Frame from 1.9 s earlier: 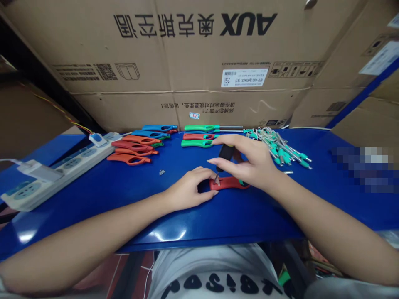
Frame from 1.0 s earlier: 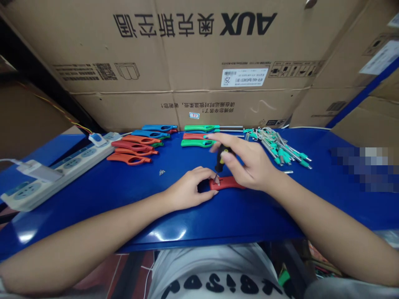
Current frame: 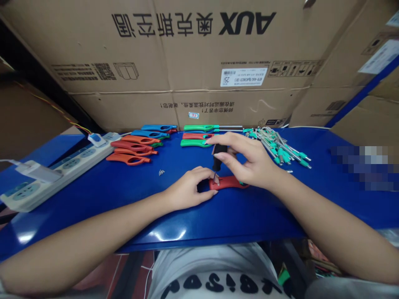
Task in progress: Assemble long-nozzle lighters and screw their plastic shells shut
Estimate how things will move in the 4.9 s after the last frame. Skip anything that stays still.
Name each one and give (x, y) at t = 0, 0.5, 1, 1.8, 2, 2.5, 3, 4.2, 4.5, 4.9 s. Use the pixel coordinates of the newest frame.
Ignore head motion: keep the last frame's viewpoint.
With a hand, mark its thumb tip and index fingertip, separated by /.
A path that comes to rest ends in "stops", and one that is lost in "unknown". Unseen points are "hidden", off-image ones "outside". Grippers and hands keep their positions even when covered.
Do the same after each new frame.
black and yellow screwdriver: (218, 159) (224, 157) (220, 160) (216, 157) (216, 159) (212, 163) (214, 159) (276, 118) (271, 121) (270, 122)
red long-nozzle lighter: (233, 183) (233, 182) (233, 183) (233, 183) (233, 185) (230, 185) (230, 185) (219, 169) (200, 134) (205, 134)
left hand: (215, 192)/(219, 186) (215, 192)/(218, 185) (215, 191)/(218, 185) (214, 192)/(219, 186) (215, 191)/(218, 186) (216, 191)/(217, 187) (216, 192)/(220, 183) (204, 171)/(214, 162) (189, 138)/(192, 133) (195, 137)/(198, 132)
right hand: (219, 156)/(207, 144) (215, 163)/(210, 147) (222, 155)/(208, 144) (212, 158)/(205, 144) (211, 166)/(204, 148) (215, 165)/(200, 157) (214, 162)/(203, 149) (267, 119)/(273, 113) (265, 121)/(270, 116) (266, 122)/(268, 120)

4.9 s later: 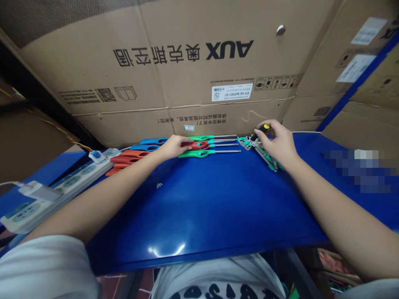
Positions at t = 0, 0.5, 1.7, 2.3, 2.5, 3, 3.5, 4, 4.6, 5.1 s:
black and yellow screwdriver: (260, 131) (260, 131) (251, 137) (249, 139) (249, 139) (249, 139) (249, 140) (251, 139) (250, 139) (266, 127)
left hand: (192, 148)/(194, 144) (196, 149)/(197, 145) (188, 145)/(184, 143) (186, 147)/(183, 143) (186, 147)/(184, 142) (194, 156)/(193, 154) (194, 155)/(194, 153) (199, 159)/(205, 150) (197, 158)/(204, 153) (192, 153)/(196, 148)
right hand: (256, 132)/(258, 129) (255, 133)/(257, 130) (247, 138)/(248, 136) (245, 140)/(247, 138) (246, 140)/(247, 138) (245, 140)/(246, 138) (246, 139)/(247, 138) (247, 139)/(248, 137) (247, 139)/(248, 138) (262, 125)/(268, 123)

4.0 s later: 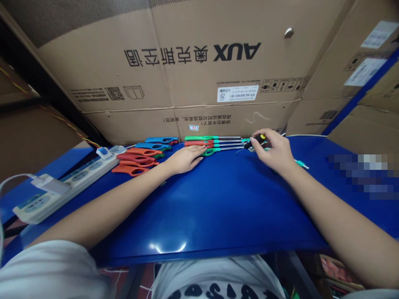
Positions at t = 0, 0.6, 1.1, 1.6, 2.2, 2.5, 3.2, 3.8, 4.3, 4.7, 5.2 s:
black and yellow screwdriver: (255, 140) (254, 141) (271, 129) (304, 142) (306, 161) (305, 161) stops
red lighter shell half: (135, 157) (135, 157) (135, 157) (143, 153) (146, 154) (161, 153) (211, 180) (214, 183) stops
left hand: (202, 158)/(209, 150) (201, 158)/(207, 153) (196, 153)/(200, 148) (153, 157)/(147, 155) (144, 161)/(144, 161) (164, 160)/(165, 158) (201, 187)/(202, 171) (203, 187)/(205, 179) (205, 187)/(206, 182) (209, 189)/(206, 183) (211, 188)/(207, 181)
right hand: (252, 140)/(252, 139) (251, 140)/(252, 139) (267, 127)/(273, 125) (301, 146)/(299, 143) (297, 154)/(292, 151) (266, 136)/(264, 134) (233, 189)/(229, 188) (231, 191)/(235, 186) (231, 190)/(237, 187) (231, 193)/(237, 189) (230, 187)/(236, 185)

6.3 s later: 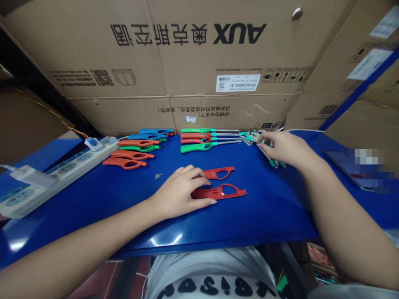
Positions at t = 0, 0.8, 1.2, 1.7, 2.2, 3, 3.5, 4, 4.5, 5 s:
red lighter shell half: (218, 193) (208, 180) (206, 178) (199, 181) (196, 180) (199, 182) (198, 181) (197, 181) (204, 180) (208, 179)
red lighter shell half: (214, 174) (207, 167) stops
metal nozzle with wires: (263, 140) (271, 134) (225, 163) (217, 178) (216, 180) (217, 177) (217, 179) (217, 178) (226, 175) (229, 165)
left hand: (214, 203)/(211, 187) (201, 185)/(200, 180) (202, 170)/(195, 151) (208, 183)/(209, 179) (210, 185)/(209, 183) (208, 183)/(210, 179) (209, 186)/(210, 185) (210, 183)/(211, 180) (208, 190)/(210, 175) (204, 176)/(206, 176)
right hand: (261, 147)/(259, 145) (268, 131)/(272, 135) (223, 166)/(223, 168) (216, 183)/(214, 182) (222, 180)/(216, 181) (220, 179)/(218, 177) (222, 178)/(217, 178) (217, 179)/(218, 178) (216, 183)/(236, 180) (226, 167)/(246, 170)

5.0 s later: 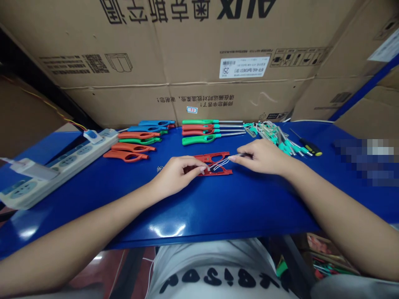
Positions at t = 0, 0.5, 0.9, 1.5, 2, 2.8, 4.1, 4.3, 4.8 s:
metal nozzle with wires: (233, 157) (233, 156) (233, 157) (236, 169) stops
right hand: (230, 159)/(251, 162) (227, 159)/(247, 163) (230, 159)/(241, 164) (236, 170)/(235, 171) (237, 169)/(237, 171) (239, 168)/(240, 173) stops

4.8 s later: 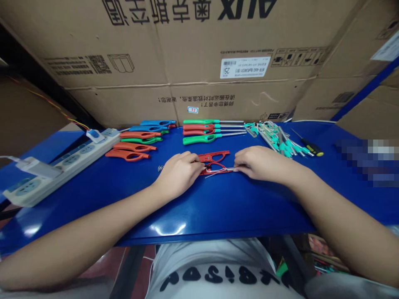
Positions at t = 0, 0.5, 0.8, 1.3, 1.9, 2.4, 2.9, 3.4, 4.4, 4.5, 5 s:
left hand: (204, 168)/(202, 170) (203, 173)/(207, 167) (202, 175)/(207, 169) (198, 174)/(208, 164) (207, 179)/(214, 167) (210, 180)/(218, 169) (205, 181)/(215, 173) (206, 180)/(217, 176) stops
right hand: (238, 168)/(241, 173) (238, 168)/(240, 173) (238, 168)/(241, 173) (240, 168)/(239, 170) (229, 168)/(236, 168) (223, 169)/(223, 173) (228, 175)/(230, 173) (230, 171)/(228, 173) (230, 170)/(230, 171) (231, 170)/(231, 171) (232, 172)/(233, 173)

